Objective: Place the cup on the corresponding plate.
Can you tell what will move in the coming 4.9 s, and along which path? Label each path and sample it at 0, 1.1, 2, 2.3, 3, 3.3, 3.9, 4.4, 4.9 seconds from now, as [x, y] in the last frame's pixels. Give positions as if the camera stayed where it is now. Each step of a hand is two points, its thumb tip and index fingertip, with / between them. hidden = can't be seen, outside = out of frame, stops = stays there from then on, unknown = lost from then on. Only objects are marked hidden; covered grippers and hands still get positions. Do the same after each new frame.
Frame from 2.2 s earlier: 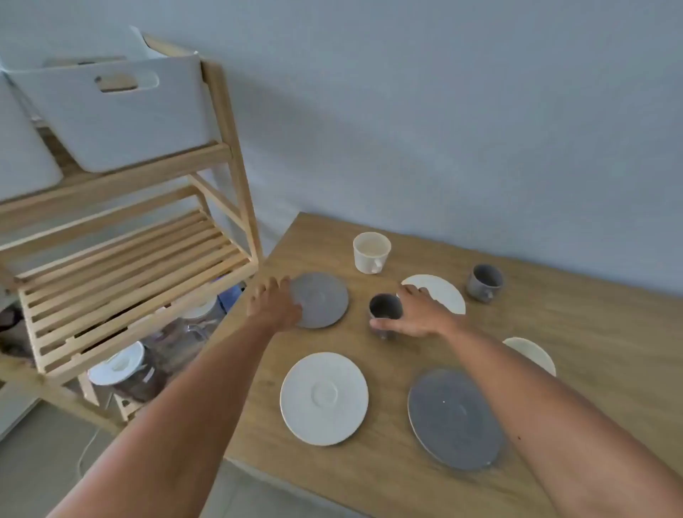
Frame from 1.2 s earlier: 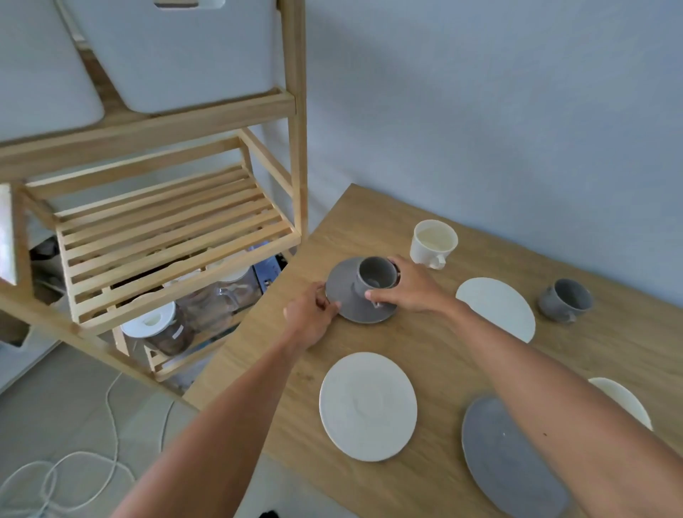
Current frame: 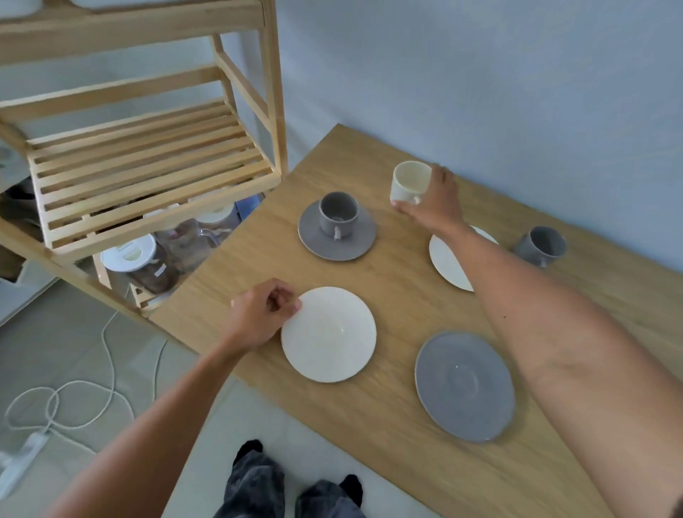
wide white cup: [411, 184] [360, 285] [332, 317] stops
gray cup: [541, 247] [541, 247] [541, 247] [541, 247] [541, 247] [541, 245] [537, 328] [480, 376] [481, 377]
left hand: [299, 303]/[294, 295] [302, 306]/[292, 308] [289, 292]/[282, 288] [367, 275]/[361, 248] [456, 339]/[455, 320] [452, 340]/[451, 332] [451, 341]/[444, 336] [451, 340]/[444, 335] [465, 326]/[447, 323]
right hand: [391, 204]/[429, 173] [341, 314]/[366, 264] [332, 346]/[374, 259] [422, 306]/[466, 238] [524, 264]/[573, 234] [524, 255]/[551, 237] [515, 345]/[538, 309] [460, 401]/[479, 353] [502, 376]/[531, 318]

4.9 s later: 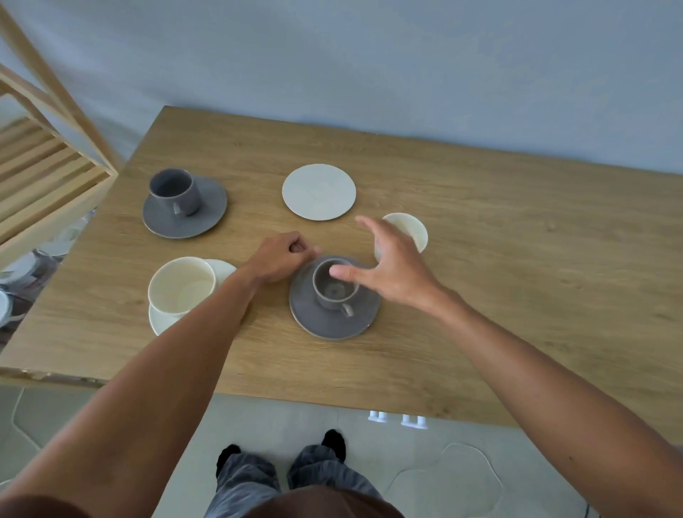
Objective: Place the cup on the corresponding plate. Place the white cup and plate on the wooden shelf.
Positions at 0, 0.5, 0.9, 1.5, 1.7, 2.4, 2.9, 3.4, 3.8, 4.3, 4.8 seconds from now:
white cup: [404, 235] [396, 237] [358, 182] [313, 171] [317, 172] [318, 172] [286, 132] [132, 90] outside outside outside
small white saucer: [319, 191] [319, 191] [319, 191] [319, 191] [319, 191] [320, 192] [292, 157] [147, 120] [20, 157] [2, 174] [3, 153]
left hand: [320, 249]/[310, 253] [305, 203]/[282, 189] [302, 205]/[287, 188] [301, 204]/[292, 186] [298, 203]/[289, 184] [301, 193]/[292, 173] [268, 161]/[256, 139] [114, 127]/[99, 104] outside outside outside
right hand: [331, 270]/[357, 218] [376, 254]/[409, 219] [341, 201]/[361, 170] [303, 193]/[319, 165] [311, 162]/[337, 141] [339, 198]/[346, 175] [314, 164]/[323, 134] [178, 125]/[190, 88] [50, 157]/[58, 122] [25, 173]/[29, 147] [25, 152]/[33, 137]

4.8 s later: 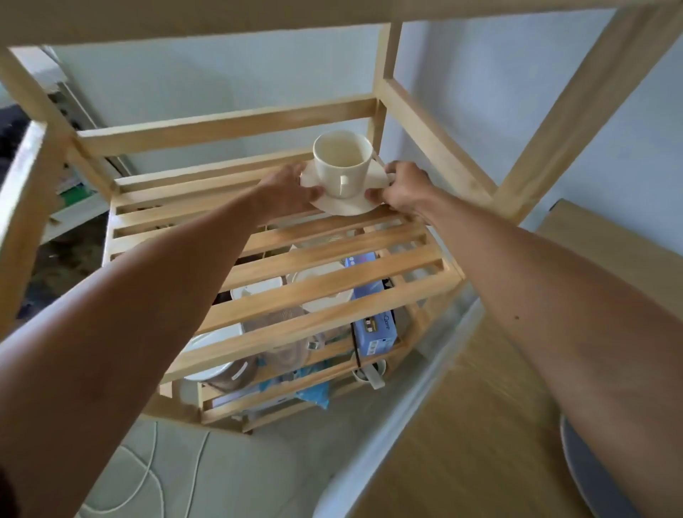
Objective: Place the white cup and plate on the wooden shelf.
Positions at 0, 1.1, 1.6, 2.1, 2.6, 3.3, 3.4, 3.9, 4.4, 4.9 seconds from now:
wide white cup: outside outside outside outside outside outside outside outside outside [247, 279]
large white saucer: outside outside outside outside outside outside outside outside outside [260, 306]
white cup: [343, 162] [329, 152] stops
small white saucer: [344, 187] [333, 174] stops
left hand: [324, 193]/[320, 176] [303, 207]/[286, 167] [377, 284]/[332, 183] outside/[650, 463] outside outside outside outside outside/[360, 470] [200, 320]/[202, 265]
right hand: [365, 194]/[377, 178] [357, 222]/[386, 178] [509, 370]/[506, 219] unknown

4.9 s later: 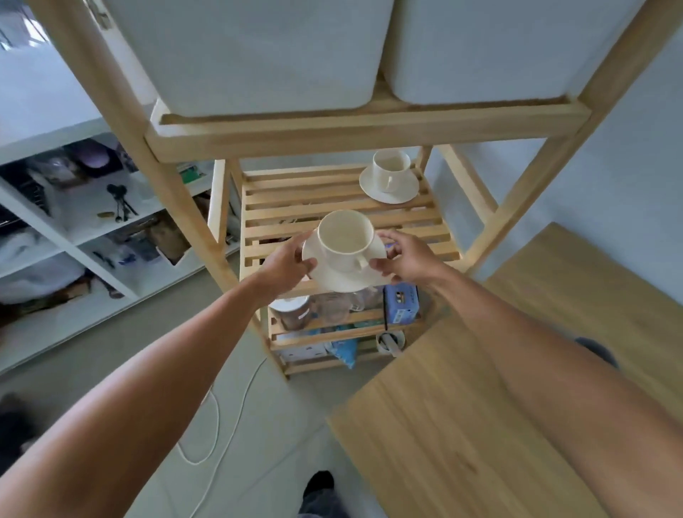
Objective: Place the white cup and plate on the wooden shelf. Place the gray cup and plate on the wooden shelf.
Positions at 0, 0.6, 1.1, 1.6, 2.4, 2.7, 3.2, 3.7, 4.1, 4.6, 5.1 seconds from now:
small gray cup: [580, 368] [580, 368] [580, 368] [580, 368] [580, 368] [580, 368] [580, 368] [573, 365] [574, 360] [506, 291] [418, 232]
small gray saucer: [557, 381] [557, 381] [557, 381] [557, 381] [557, 381] [557, 381] [557, 381] [559, 382] [560, 376] [497, 311] [414, 248]
wide white cup: [346, 240] [314, 186] [308, 175] stops
large white saucer: [344, 260] [315, 204] [308, 192] stops
left hand: [313, 261]/[314, 232] [286, 203]/[283, 192] [282, 188]/[275, 183] [283, 189]/[273, 182] [355, 274]/[332, 230] [451, 313]/[426, 254] [557, 347]/[537, 289] [534, 379]/[527, 331] [537, 373]/[532, 328] [473, 312]/[471, 272] [393, 251]/[391, 222]
right hand: [370, 265]/[376, 233] [334, 210]/[339, 190] [324, 194]/[328, 180] [330, 195]/[330, 182] [403, 286]/[422, 231] [527, 322]/[547, 257] [661, 393]/outside [594, 416]/[606, 370] [591, 408]/[613, 362] [526, 335]/[543, 292] [435, 261]/[444, 230]

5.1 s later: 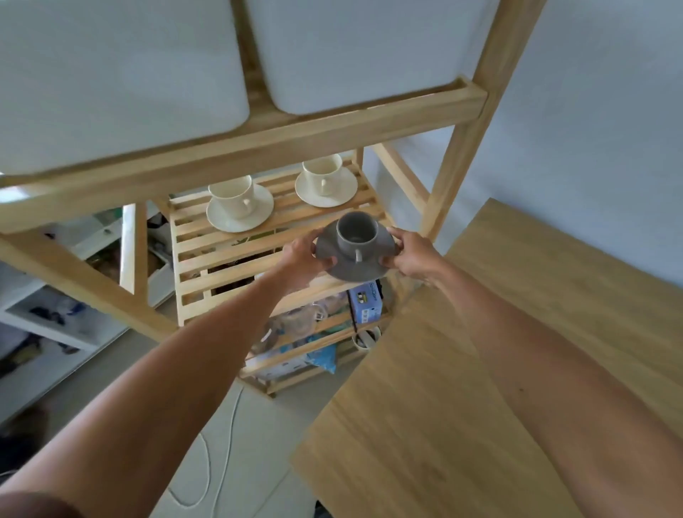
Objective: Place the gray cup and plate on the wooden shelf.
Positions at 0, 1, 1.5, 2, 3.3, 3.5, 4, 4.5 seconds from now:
small gray cup: [356, 235] [350, 219] stops
small gray saucer: [355, 252] [350, 234] stops
gray cup: outside outside outside outside outside outside outside [612, 419]
large gray saucer: outside outside outside outside outside outside outside [566, 411]
left hand: [334, 260]/[328, 230] [326, 245]/[309, 217] [372, 306]/[350, 248] [628, 467]/[577, 357] outside outside outside [540, 424]/[536, 364]
right hand: [379, 262]/[384, 227] [372, 248]/[383, 226] [419, 320]/[444, 260] outside outside outside outside [614, 467]/[631, 391]

